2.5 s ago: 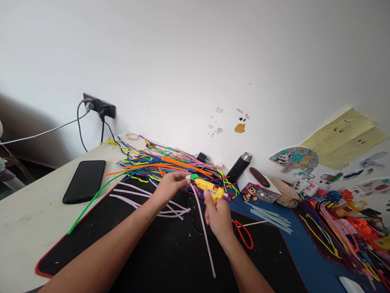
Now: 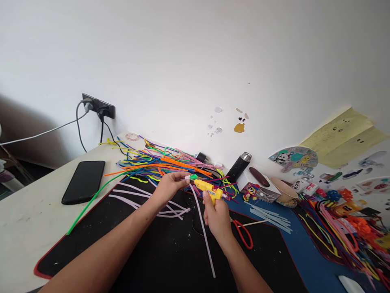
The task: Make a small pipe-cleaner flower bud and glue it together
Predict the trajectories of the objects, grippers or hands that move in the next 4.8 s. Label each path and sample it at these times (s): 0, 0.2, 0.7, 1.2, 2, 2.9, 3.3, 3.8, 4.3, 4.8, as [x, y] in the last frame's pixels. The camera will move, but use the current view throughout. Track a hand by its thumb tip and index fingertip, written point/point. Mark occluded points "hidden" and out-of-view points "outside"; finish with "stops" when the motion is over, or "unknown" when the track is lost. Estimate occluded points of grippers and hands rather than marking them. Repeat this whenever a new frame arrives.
yellow hot glue gun: [208, 188] [208, 188] [208, 189] [209, 188] hidden [217, 199] [212, 199] [204, 199] [203, 199] [203, 191]
green and lilac pipe-cleaner bud with long lilac tail: [191, 177] [191, 177] [192, 177] [192, 178] [191, 178] [192, 178] [195, 183] [197, 187] stops
left hand: [194, 180]/[192, 175] [194, 180]/[192, 175] [194, 179]/[192, 175] [194, 179]/[192, 175] [194, 179]/[192, 175] [192, 179]/[190, 174] [194, 184]/[194, 179] [195, 187]/[197, 183] stops

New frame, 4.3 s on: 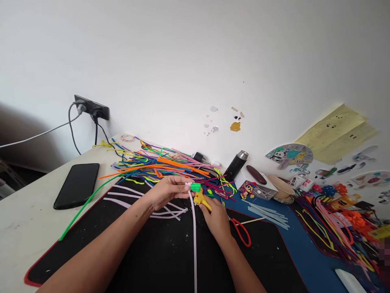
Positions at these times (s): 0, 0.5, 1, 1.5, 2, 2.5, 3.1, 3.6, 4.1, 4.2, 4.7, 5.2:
yellow hot glue gun: [200, 199] [200, 190] stops
green and lilac pipe-cleaner bud with long lilac tail: [193, 187] [193, 186] [191, 185] [189, 179] [191, 180] [193, 183] [194, 183] [193, 184] [193, 185] [193, 185] [194, 187] [195, 192]
left hand: [191, 187]/[193, 184] [194, 186]/[193, 183] [193, 184]/[192, 181] [187, 178]/[187, 174] [189, 178]/[191, 175] [194, 184]/[193, 179] [195, 183]/[192, 181] [193, 182]/[191, 181] [194, 182]/[191, 182] [194, 182]/[191, 182] [196, 185]/[192, 185] [198, 191]/[196, 190]
right hand: [204, 203]/[203, 195] [200, 197]/[196, 197] [188, 197]/[187, 205] [194, 190]/[192, 199] [196, 190]/[193, 200] [195, 193]/[193, 202] [194, 193]/[192, 203] [192, 194]/[189, 203] [191, 195]/[188, 204] [191, 195]/[188, 204] [196, 192]/[194, 196] [191, 196]/[193, 187]

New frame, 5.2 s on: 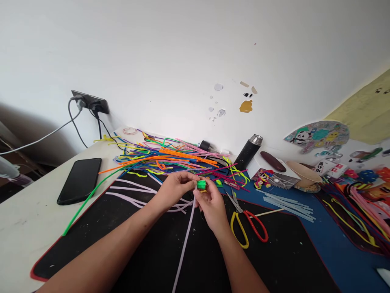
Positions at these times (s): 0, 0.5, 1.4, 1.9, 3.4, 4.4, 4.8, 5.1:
green and lilac pipe-cleaner bud with long lilac tail: [200, 185] [199, 188] [197, 191] [199, 193] [195, 179] [196, 182] [196, 185] [194, 191]
left hand: [203, 183]/[200, 182] [201, 185]/[200, 180] [197, 187]/[199, 181] [197, 188]/[201, 180] [193, 178]/[192, 165] [193, 181]/[193, 167] [193, 184]/[195, 168] [191, 188]/[199, 171]
right hand: [195, 188]/[198, 178] [194, 189]/[195, 186] [193, 192]/[194, 189] [192, 194]/[193, 191] [190, 191]/[193, 186] [194, 188]/[192, 192] [195, 189]/[194, 193] [193, 193]/[194, 188]

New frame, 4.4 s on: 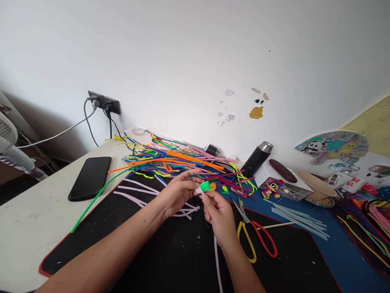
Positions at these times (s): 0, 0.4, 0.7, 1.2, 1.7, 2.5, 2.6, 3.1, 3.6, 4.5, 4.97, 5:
green and lilac pipe-cleaner bud with long lilac tail: [203, 188] [203, 191] [201, 197] [201, 203] [201, 203] [208, 199] [207, 199] [206, 194] [206, 193] [208, 194] [206, 190] [206, 190]
left hand: [201, 186]/[201, 172] [200, 189]/[203, 173] [198, 194]/[206, 176] [197, 199]/[210, 182] [200, 198]/[212, 185] [207, 193]/[210, 193] [207, 193]/[209, 193] [207, 189]/[206, 188] [208, 189]/[205, 187] [210, 191]/[207, 191] [209, 187]/[205, 187] [209, 188]/[205, 188]
right hand: [202, 194]/[199, 198] [203, 195]/[200, 199] [200, 199]/[201, 194] [198, 205]/[197, 198] [200, 205]/[197, 200] [211, 203]/[206, 193] [211, 203]/[204, 193] [206, 200]/[206, 187] [204, 199]/[201, 194] [205, 196]/[204, 206] [202, 199]/[200, 194] [202, 199]/[202, 192]

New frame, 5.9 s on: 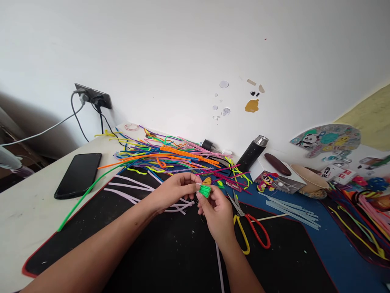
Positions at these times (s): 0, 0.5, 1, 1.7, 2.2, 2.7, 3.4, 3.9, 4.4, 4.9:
green and lilac pipe-cleaner bud with long lilac tail: [204, 190] [201, 191] [207, 187] [205, 189] [205, 188] [201, 181] [204, 184] [206, 186] stops
left hand: [207, 189]/[201, 187] [203, 188]/[199, 188] [203, 198]/[209, 177] [205, 195]/[204, 188] [203, 191]/[203, 188] [202, 183]/[198, 181] [206, 188]/[200, 181] [208, 186]/[202, 184] stops
right hand: [198, 192]/[198, 190] [196, 193]/[197, 191] [206, 187]/[201, 192] [206, 188]/[201, 196] [206, 188]/[199, 196] [204, 188]/[198, 198] [202, 189]/[194, 199] [201, 188]/[195, 192] [203, 187]/[198, 189] [203, 187]/[199, 191]

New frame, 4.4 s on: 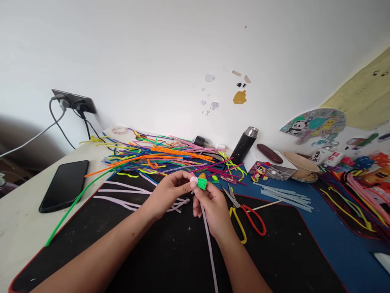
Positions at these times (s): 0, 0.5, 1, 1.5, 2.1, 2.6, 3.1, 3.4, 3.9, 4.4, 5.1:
green and lilac pipe-cleaner bud with long lilac tail: [199, 183] [198, 182] [198, 184] [196, 185] [196, 185] [196, 186] [196, 186] [196, 186] [197, 183] [188, 189] [187, 190]
left hand: [199, 182]/[196, 182] [197, 182]/[196, 180] [196, 183]/[195, 181] [196, 185]/[194, 183] [198, 186]/[195, 183] [197, 185]/[196, 182] [197, 184]/[196, 183] [197, 184]/[198, 183] [194, 183]/[197, 179] [185, 197]/[198, 179] [185, 199]/[198, 184]
right hand: [194, 184]/[191, 186] [194, 184]/[192, 188] [193, 185]/[192, 190] [192, 187]/[193, 195] [192, 187]/[191, 190] [192, 187]/[192, 190] [192, 187]/[191, 188] [192, 187]/[192, 188] [193, 187]/[191, 191] [187, 192]/[185, 198] [186, 193]/[187, 203]

